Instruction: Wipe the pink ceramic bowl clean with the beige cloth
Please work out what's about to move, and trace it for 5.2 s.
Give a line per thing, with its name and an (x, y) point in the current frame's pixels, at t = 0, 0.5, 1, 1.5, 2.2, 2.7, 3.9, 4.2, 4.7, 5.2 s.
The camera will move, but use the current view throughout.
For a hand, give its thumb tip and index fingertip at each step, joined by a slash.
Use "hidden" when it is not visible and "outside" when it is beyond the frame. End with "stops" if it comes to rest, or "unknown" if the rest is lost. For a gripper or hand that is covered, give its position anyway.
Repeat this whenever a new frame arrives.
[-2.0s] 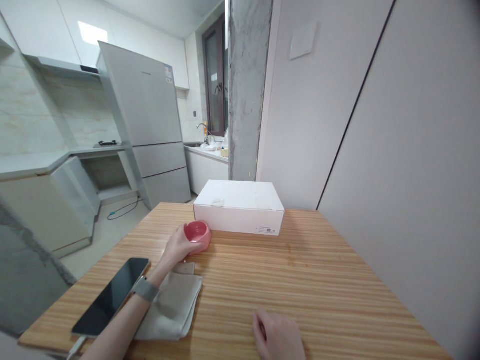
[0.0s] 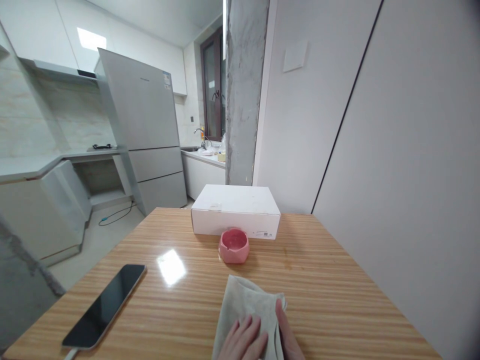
pink ceramic bowl: (234, 246) (234, 246) (234, 246) (237, 248) (233, 263) (244, 248) (235, 262) (237, 264) (233, 260) (232, 265)
beige cloth: (250, 315) (258, 318) (279, 302) (249, 236) (249, 265) (257, 246) (253, 260) (253, 259) (250, 260) (248, 265)
right hand: (269, 305)/(243, 303) (275, 321)/(264, 307) (291, 291)/(275, 289) (252, 247)/(252, 236) (253, 290)/(241, 269) (254, 265)/(245, 251) (248, 286)/(239, 270) (249, 279)/(243, 274) (246, 286)/(238, 271) (244, 286)/(240, 279)

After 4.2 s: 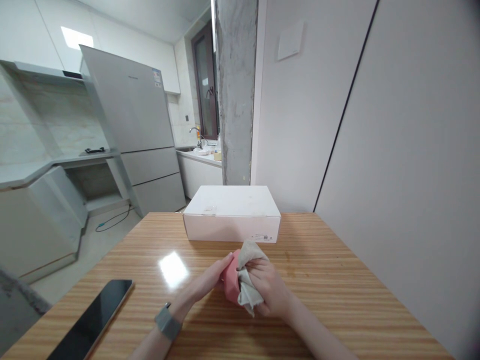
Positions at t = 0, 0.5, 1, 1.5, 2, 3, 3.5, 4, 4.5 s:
pink ceramic bowl: (233, 277) (228, 274) (228, 279) (229, 275) (237, 273) (229, 278) (241, 261) (226, 288) (234, 270)
beige cloth: (250, 276) (246, 278) (246, 281) (246, 278) (253, 273) (244, 283) (257, 265) (243, 285) (250, 272)
left hand: (234, 254)/(245, 265) (226, 243)/(244, 259) (234, 252)/(245, 260) (231, 248)/(246, 255) (236, 255)/(248, 267) (234, 247)/(250, 259) (242, 262)/(248, 254) (239, 257)/(247, 263) (233, 247)/(249, 257)
right hand: (247, 297)/(240, 290) (243, 306)/(234, 286) (241, 304)/(237, 294) (242, 303)/(235, 287) (250, 298)/(241, 287) (240, 307)/(233, 293) (253, 282)/(244, 275) (237, 309)/(232, 299) (247, 294)/(237, 282)

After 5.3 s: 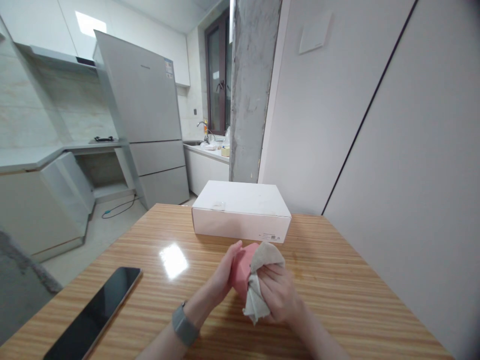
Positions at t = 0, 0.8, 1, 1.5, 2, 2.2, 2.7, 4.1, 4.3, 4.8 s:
pink ceramic bowl: (243, 269) (244, 269) (249, 266) (254, 258) (248, 262) (255, 271) (253, 261) (258, 273) (258, 264) (261, 288)
beige cloth: (259, 280) (257, 282) (262, 279) (273, 261) (282, 246) (274, 247) (276, 253) (273, 247) (277, 251) (272, 250)
right hand: (260, 299)/(249, 286) (257, 300)/(249, 292) (257, 298)/(250, 289) (268, 272)/(259, 264) (290, 239)/(282, 236) (276, 245)/(265, 248) (275, 250)/(264, 243) (274, 245)/(268, 245) (276, 250)/(271, 245) (278, 246)/(269, 247)

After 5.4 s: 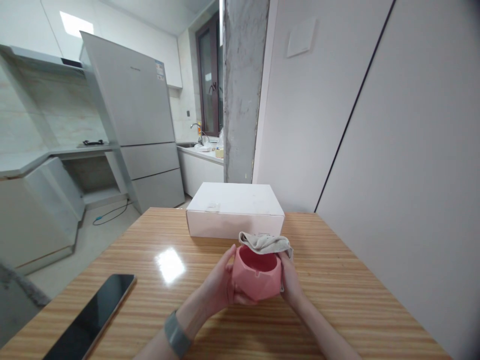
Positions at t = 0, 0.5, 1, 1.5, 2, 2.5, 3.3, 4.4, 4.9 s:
pink ceramic bowl: (257, 273) (252, 264) (252, 269) (255, 274) (249, 258) (250, 262) (253, 245) (252, 250) (243, 252)
left hand: (239, 249)/(259, 262) (241, 251)/(253, 245) (237, 246)/(252, 251) (238, 249)/(257, 259) (237, 248)/(244, 238) (255, 277)/(242, 241) (240, 252)/(242, 238) (234, 245)/(240, 242) (236, 251)/(236, 241)
right hand: (274, 245)/(267, 244) (270, 248)/(265, 245) (271, 245)/(264, 241) (273, 243)/(267, 240) (265, 258)/(261, 247) (273, 244)/(261, 240) (275, 240)/(270, 234) (272, 242)/(264, 240) (270, 245)/(262, 240)

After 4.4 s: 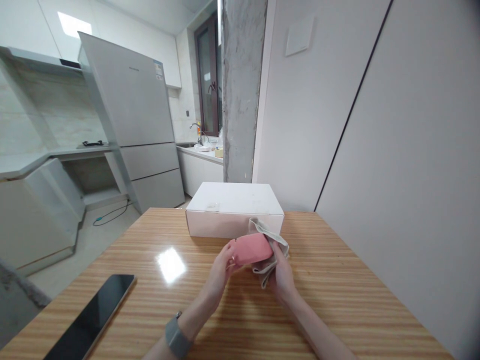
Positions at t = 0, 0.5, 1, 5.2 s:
pink ceramic bowl: (252, 249) (243, 251) (248, 250) (250, 260)
left hand: (234, 245)/(240, 241) (236, 251)/(236, 240) (232, 244)/(235, 237) (248, 262)/(234, 239)

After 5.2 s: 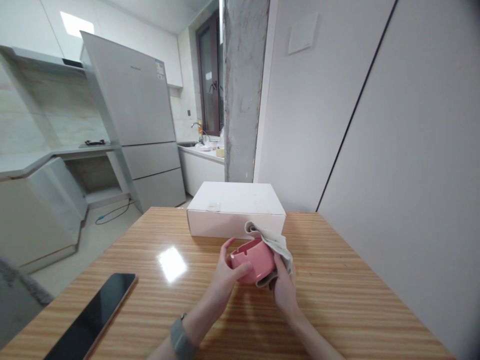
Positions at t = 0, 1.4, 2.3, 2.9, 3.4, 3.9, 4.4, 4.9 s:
pink ceramic bowl: (252, 260) (238, 253) (242, 250) (241, 253) (250, 253) (245, 254) stops
left hand: (250, 262)/(236, 239) (223, 239)/(250, 249) (251, 263)/(226, 234) (243, 252)/(226, 234) (259, 276)/(241, 234) (252, 279)/(246, 239) (252, 275)/(235, 231) (251, 274)/(236, 232)

